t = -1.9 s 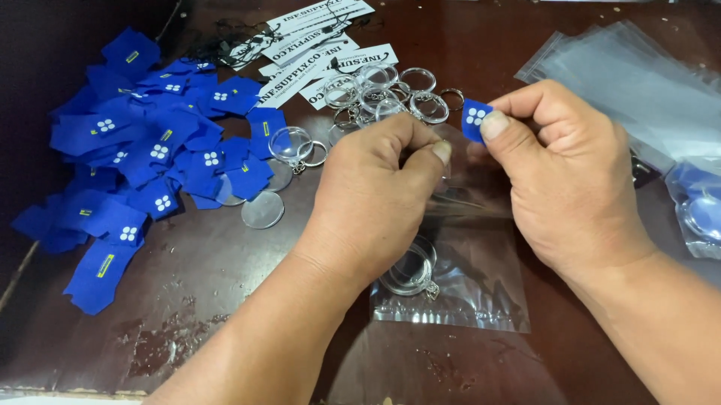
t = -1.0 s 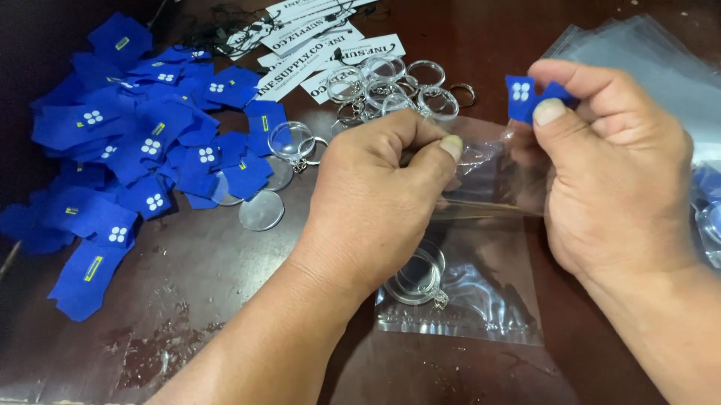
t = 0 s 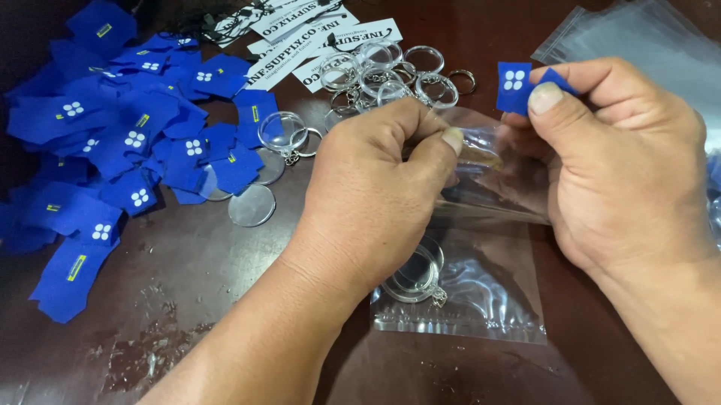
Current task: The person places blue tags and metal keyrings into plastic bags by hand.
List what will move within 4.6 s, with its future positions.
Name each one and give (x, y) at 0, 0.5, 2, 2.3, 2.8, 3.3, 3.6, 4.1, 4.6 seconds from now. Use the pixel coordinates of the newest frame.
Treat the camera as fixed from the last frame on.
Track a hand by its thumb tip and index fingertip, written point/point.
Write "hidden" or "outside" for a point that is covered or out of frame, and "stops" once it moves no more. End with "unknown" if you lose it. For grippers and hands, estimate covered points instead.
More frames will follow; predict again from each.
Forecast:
blue fabric tag with white dots: (520, 88) (519, 88) (477, 152) (465, 161) (487, 137) (514, 109) (522, 110) (521, 106) (521, 103)
left hand: (448, 140)/(439, 172) (450, 138)/(437, 172) (447, 135)/(443, 166) (434, 126)/(434, 158) (438, 126)/(435, 157) (440, 130)/(432, 164) (441, 127)/(440, 161) stops
right hand: (535, 91)/(537, 84) (530, 87)/(536, 85) (525, 103)/(506, 86) (464, 159)/(462, 126) (501, 111)/(496, 104) (505, 113)/(490, 100) (540, 146)/(500, 86) (509, 126)/(537, 87) (530, 93)/(558, 86)

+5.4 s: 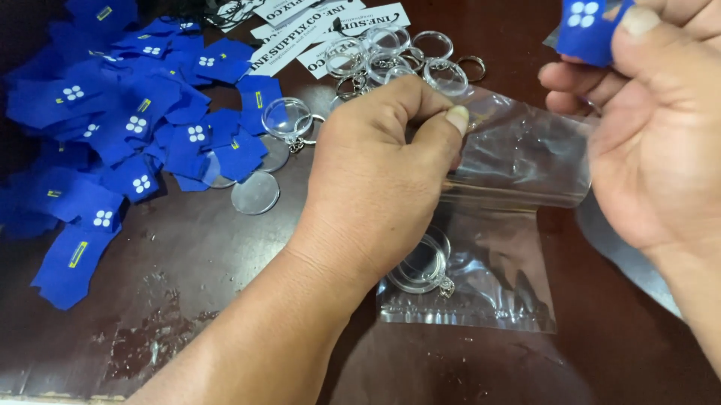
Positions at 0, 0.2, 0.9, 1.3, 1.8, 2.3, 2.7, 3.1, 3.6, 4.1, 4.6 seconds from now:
blue fabric tag with white dots: (588, 30) (529, 73) (512, 92) (530, 83) (518, 93) (532, 35) (504, 70) (503, 86) (499, 108) (516, 101) (489, 115)
left hand: (454, 117)/(439, 154) (453, 118)/(441, 154) (452, 116)/(444, 153) (453, 113)/(451, 146) (452, 114)/(448, 153) (448, 118)/(448, 148) (452, 115)/(445, 148) (453, 114)/(446, 147) (454, 115)/(444, 149) (451, 116)/(453, 149) (453, 114)/(457, 145)
right hand: (615, 30)/(615, 27) (560, 69)/(565, 68) (529, 102)/(546, 80) (548, 84)/(561, 51) (544, 99)/(545, 80) (546, 106)/(551, 40) (522, 115)/(519, 65) (527, 110)/(525, 78) (515, 117)/(524, 67) (509, 127)/(547, 87) (510, 116)/(517, 92)

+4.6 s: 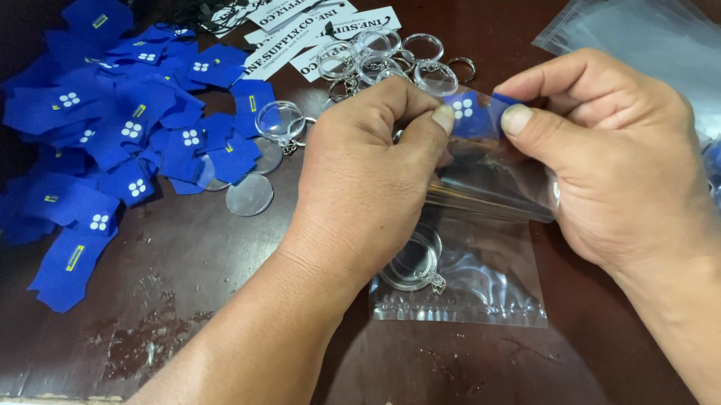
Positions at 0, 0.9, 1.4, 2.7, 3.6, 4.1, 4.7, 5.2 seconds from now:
blue fabric tag with white dots: (475, 116) (466, 162) (451, 169) (549, 40) (538, 67) (530, 65) (487, 110) (496, 97)
clear plastic bag with keyring: (462, 214) (461, 201) (459, 195) (458, 206) stops
left hand: (442, 116)/(446, 145) (427, 100)/(435, 124) (416, 89)/(414, 116) (435, 118)/(427, 150) (435, 111)/(431, 147) stops
right hand: (499, 117)/(505, 93) (530, 101)/(533, 62) (441, 176)/(444, 160) (659, 39)/(576, 21) (545, 72)/(569, 44) (553, 78)/(559, 58) (513, 109)/(505, 98) (509, 114)/(526, 69)

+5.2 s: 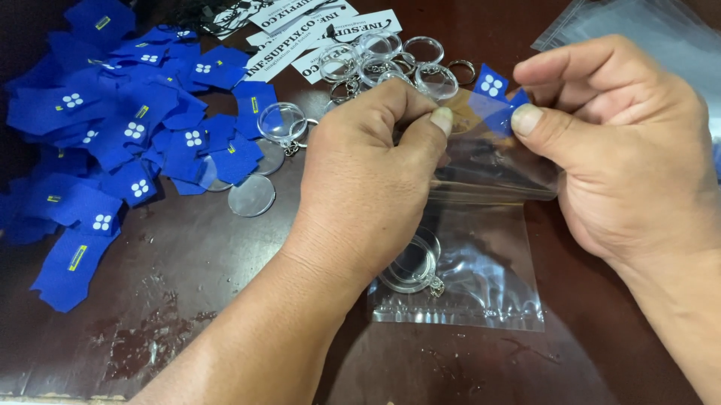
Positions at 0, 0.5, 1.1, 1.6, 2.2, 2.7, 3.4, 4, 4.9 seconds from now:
blue fabric tag with white dots: (496, 101) (490, 103) (493, 89) (492, 94) (486, 95) (482, 108) (479, 106) (459, 152) (494, 113)
clear plastic bag with keyring: (460, 209) (460, 210) (460, 211) (459, 210) (459, 211) (458, 212) (459, 212) (454, 202) (440, 184)
left hand: (439, 119)/(434, 150) (436, 119)/(432, 148) (440, 120)/(432, 151) (439, 119)/(429, 153) (439, 120)/(429, 152) (440, 119)/(432, 152) (439, 119)/(434, 150) (424, 101)/(425, 131) (398, 84)/(403, 106)
right hand: (509, 118)/(525, 74) (502, 127)/(516, 92) (508, 123)/(518, 80) (509, 122)/(517, 83) (510, 124)/(513, 80) (507, 127)/(507, 92) (504, 130)/(502, 90) (533, 92)/(522, 75) (509, 117)/(510, 113)

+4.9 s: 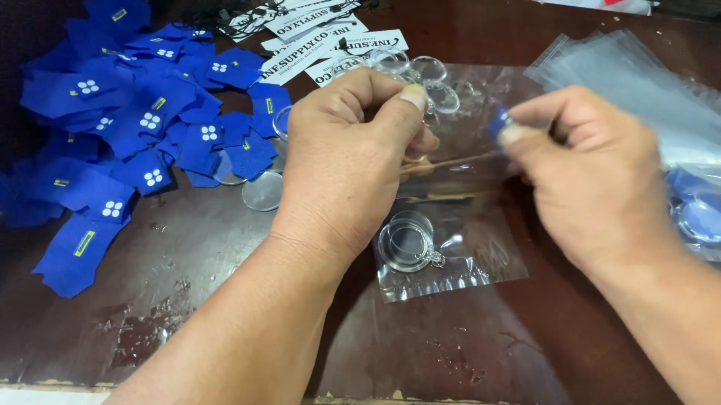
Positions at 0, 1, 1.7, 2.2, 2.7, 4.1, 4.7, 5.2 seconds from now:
blue fabric tag with white dots: (499, 126) (491, 77) (474, 111) (507, 82) (543, 66) (566, 126) stops
clear plastic bag with keyring: (451, 186) (455, 192) (455, 195) (472, 193) (479, 201) (471, 201) stops
left hand: (418, 94)/(421, 113) (433, 105)/(434, 127) (443, 89)/(443, 108) (472, 76)/(459, 111) (461, 102)/(466, 120) (452, 125)/(455, 128) (446, 126)/(447, 135) (448, 124)/(455, 118)
right hand: (506, 132)/(507, 129) (509, 71)/(514, 44) (475, 100)/(496, 94) (512, 70)/(526, 64) (557, 56)/(571, 52) (565, 137)/(590, 125) (563, 144)/(586, 127) (563, 144)/(584, 129)

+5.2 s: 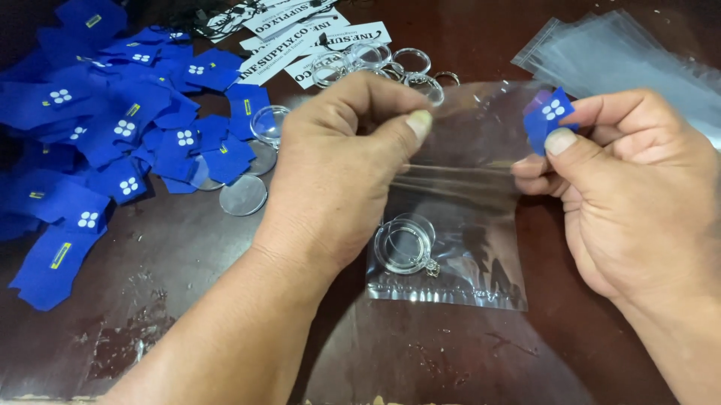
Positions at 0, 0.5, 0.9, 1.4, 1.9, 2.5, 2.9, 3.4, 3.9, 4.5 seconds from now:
clear plastic bag with keyring: (451, 194) (449, 183) (449, 187) (446, 187) (445, 185) (441, 182) (437, 177) (449, 195) (450, 184) (455, 205)
left hand: (425, 119)/(431, 113) (409, 100)/(404, 74) (409, 104)/(407, 99) (414, 113)/(404, 107) (411, 106)/(389, 108) (401, 104)/(384, 95) (386, 96)/(378, 90) (409, 107)/(405, 102) (403, 87)/(409, 112) (419, 110)/(423, 111)

